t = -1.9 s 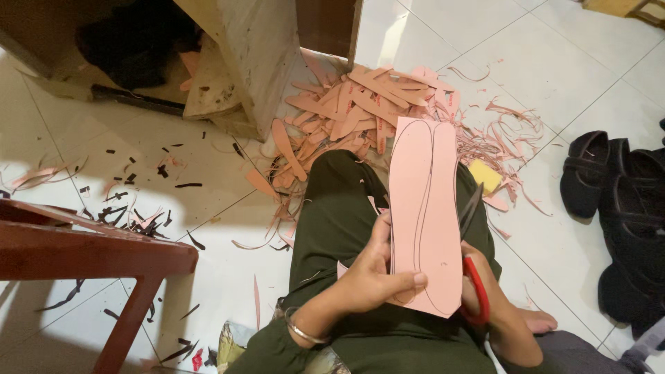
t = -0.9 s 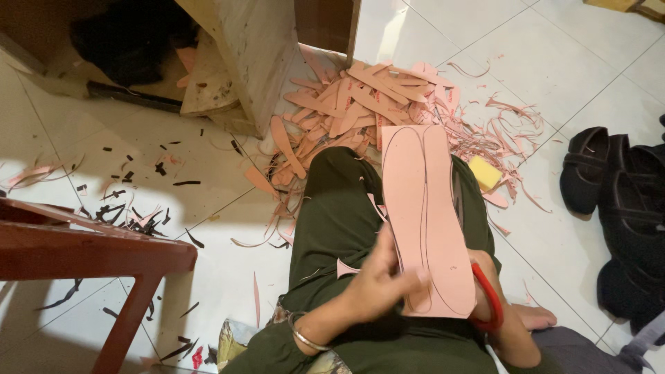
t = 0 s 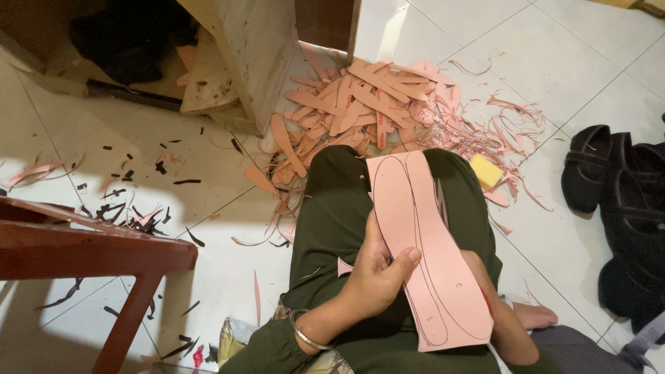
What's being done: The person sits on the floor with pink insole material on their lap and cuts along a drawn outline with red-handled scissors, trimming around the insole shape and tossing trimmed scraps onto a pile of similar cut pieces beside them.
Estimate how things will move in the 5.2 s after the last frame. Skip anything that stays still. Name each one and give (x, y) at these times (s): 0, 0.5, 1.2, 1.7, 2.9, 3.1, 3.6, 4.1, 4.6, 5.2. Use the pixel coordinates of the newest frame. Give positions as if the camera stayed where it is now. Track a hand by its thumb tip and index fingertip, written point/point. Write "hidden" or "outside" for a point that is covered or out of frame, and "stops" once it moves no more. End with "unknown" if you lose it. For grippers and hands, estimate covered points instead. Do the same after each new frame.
pink insole sheet with drawn outlines: (426, 249) (435, 257) (441, 266) (440, 268) (442, 275) (442, 277) (384, 209) (416, 245) (403, 275) (384, 198)
red-handled scissors: (443, 210) (450, 209) (454, 206) (460, 242) (463, 245) (464, 245) (485, 233) (543, 229) (517, 239) (490, 230)
left hand: (414, 251)/(397, 205) (422, 259)/(407, 210) (427, 265)/(409, 213) (427, 269)/(412, 215) (428, 274)/(415, 221) (430, 276)/(418, 224) (379, 226)/(366, 204) (337, 223)/(355, 207) (383, 273)/(390, 260) (423, 268)/(420, 237)
right hand: (433, 267)/(426, 260) (432, 262)/(423, 258) (436, 245)/(423, 242) (445, 247)/(428, 243) (448, 234)/(426, 235) (452, 235)/(428, 237) (463, 253)/(447, 236) (506, 250)/(500, 232) (480, 257)/(473, 242) (452, 244)/(444, 224)

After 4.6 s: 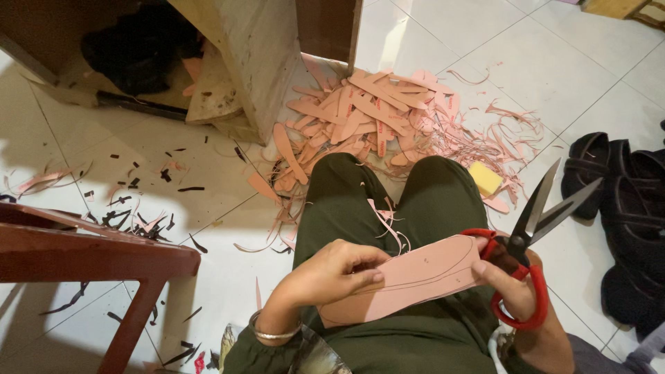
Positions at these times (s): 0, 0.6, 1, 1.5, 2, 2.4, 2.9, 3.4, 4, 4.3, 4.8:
pink insole sheet with drawn outlines: (403, 280) (384, 204) (364, 188) (356, 178) (356, 187) (359, 187) (389, 203) (414, 223) (421, 243) (372, 182) (369, 143)
red-handled scissors: (516, 245) (490, 237) (451, 257) (441, 267) (445, 270) (449, 271) (485, 259) (507, 260) (541, 243) (502, 244) (452, 264)
left hand: (382, 278)/(390, 265) (423, 274)/(420, 243) (398, 237)/(399, 232) (387, 237)/(386, 221) (392, 241)/(390, 231) (391, 240)/(391, 233) (409, 252)/(420, 253) (357, 217)/(302, 176) (367, 257)/(364, 241) (369, 211)/(367, 195) (410, 215)/(380, 174)
right hand: (480, 263)/(473, 248) (452, 250)/(444, 231) (434, 276)/(426, 265) (432, 295)/(418, 272) (448, 287)/(428, 290) (447, 283)/(436, 293) (456, 281)/(444, 273) (478, 278)/(474, 275) (511, 253)/(503, 249) (490, 258)/(473, 250) (450, 295)/(437, 264)

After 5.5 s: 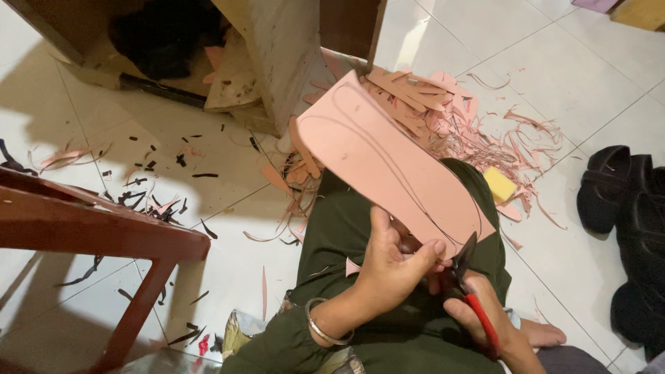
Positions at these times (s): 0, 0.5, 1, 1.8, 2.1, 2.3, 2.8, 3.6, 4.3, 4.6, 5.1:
pink insole sheet with drawn outlines: (393, 168) (372, 195) (365, 205) (360, 225) (363, 206) (372, 196) (401, 167) (423, 157) (436, 160) (447, 172) (431, 171)
red-handled scissors: (459, 276) (456, 275) (458, 273) (470, 284) (471, 286) (468, 288) (462, 279) stops
left hand: (436, 243)/(408, 202) (437, 245)/(438, 245) (435, 248)/(437, 248) (438, 263)/(446, 266) (435, 267)/(441, 269) (434, 268)/(437, 269) (444, 250)/(446, 239) (443, 247)/(418, 227) (444, 250)/(431, 217) (447, 258)/(441, 224) (434, 232)/(429, 219)
right hand: (449, 306)/(434, 281) (448, 302)/(433, 281) (448, 301)/(437, 282) (459, 299)/(447, 283) (466, 309)/(466, 302) (470, 317)/(466, 310) (452, 301)/(446, 297) (448, 304)/(437, 284) (451, 306)/(446, 298) (449, 298)/(444, 293) (451, 305)/(447, 305)

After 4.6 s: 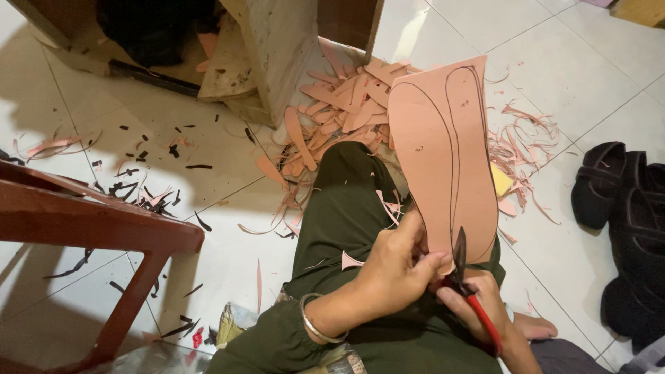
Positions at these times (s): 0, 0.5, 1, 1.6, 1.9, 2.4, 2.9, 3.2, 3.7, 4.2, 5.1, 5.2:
pink insole sheet with drawn outlines: (445, 166) (429, 166) (430, 177) (438, 188) (434, 187) (441, 200) (425, 198) (428, 206) (424, 205) (340, 151) (422, 197) (417, 190)
red-handled scissors: (458, 278) (458, 274) (462, 281) (464, 284) (466, 286) (469, 281) (460, 271) (462, 277) (458, 269) (484, 270) (470, 284) (466, 280)
left hand: (443, 253)/(438, 219) (431, 227)/(426, 214) (435, 235)/(430, 231) (442, 247)/(438, 242) (439, 247)/(438, 238) (445, 255)/(447, 246) (432, 238)/(432, 241) (438, 243)/(437, 254) (433, 241)/(434, 260) (360, 187)/(362, 187) (423, 221)/(421, 227) (420, 217)/(418, 222)
right hand: (444, 292)/(439, 287) (446, 299)/(442, 299) (446, 299)/(444, 304) (445, 297)/(432, 286) (441, 292)/(438, 292) (435, 289)/(438, 280) (436, 288)/(435, 277) (435, 292)/(431, 275) (437, 291)/(435, 275) (480, 296)/(463, 271) (475, 308)/(459, 306) (475, 307)/(459, 307)

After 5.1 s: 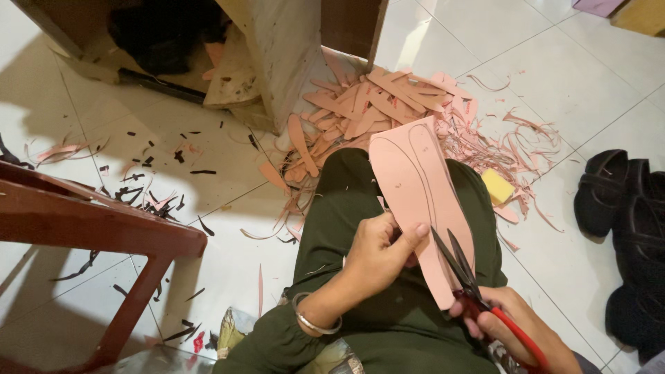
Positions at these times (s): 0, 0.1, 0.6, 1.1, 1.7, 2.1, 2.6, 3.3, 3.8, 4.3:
pink insole sheet with drawn outlines: (423, 203) (418, 195) (411, 189) (425, 196) (405, 188) (414, 203) (418, 213) (431, 225) (426, 223) (437, 231)
red-handled scissors: (472, 291) (468, 287) (466, 289) (462, 289) (457, 285) (454, 278) (463, 283) (462, 275) (458, 272) (464, 280)
left hand: (424, 226)/(422, 232) (420, 222)/(419, 227) (414, 223)/(414, 223) (420, 229)/(415, 220) (408, 219)/(405, 226) (421, 233)/(420, 246) (421, 233)/(428, 245) (434, 250)/(437, 263) (431, 246)/(430, 265) (437, 254)/(437, 268)
right hand: (477, 314)/(461, 313) (477, 314)/(461, 314) (473, 318)/(463, 318) (469, 314)/(460, 316) (467, 314)/(457, 315) (467, 311)/(440, 301) (476, 319)/(453, 302) (441, 297)/(437, 271) (448, 290)/(443, 288) (440, 299)/(436, 276)

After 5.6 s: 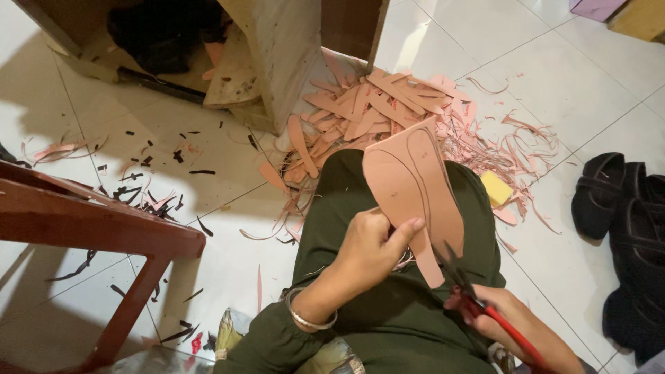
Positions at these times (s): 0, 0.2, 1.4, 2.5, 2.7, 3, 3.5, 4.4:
pink insole sheet with drawn outlines: (414, 195) (428, 207) (437, 225) (443, 245) (443, 245) (447, 250) (450, 255) (454, 263)
red-handled scissors: (467, 291) (464, 288) (457, 282) (459, 282) (459, 281) (463, 282) (464, 281) (474, 272)
left hand: (419, 223)/(410, 227) (428, 234)/(421, 236) (437, 238)/(439, 245) (444, 240)/(447, 236) (444, 240)/(446, 238) (449, 246)/(446, 250) (451, 251)/(449, 244) (457, 248)/(458, 233)
right hand: (474, 320)/(456, 307) (476, 316)/(452, 300) (455, 303)/(447, 303) (456, 303)/(454, 292) (454, 303)/(455, 296) (457, 304)/(449, 286) (458, 303)/(455, 295) (480, 300)/(456, 277)

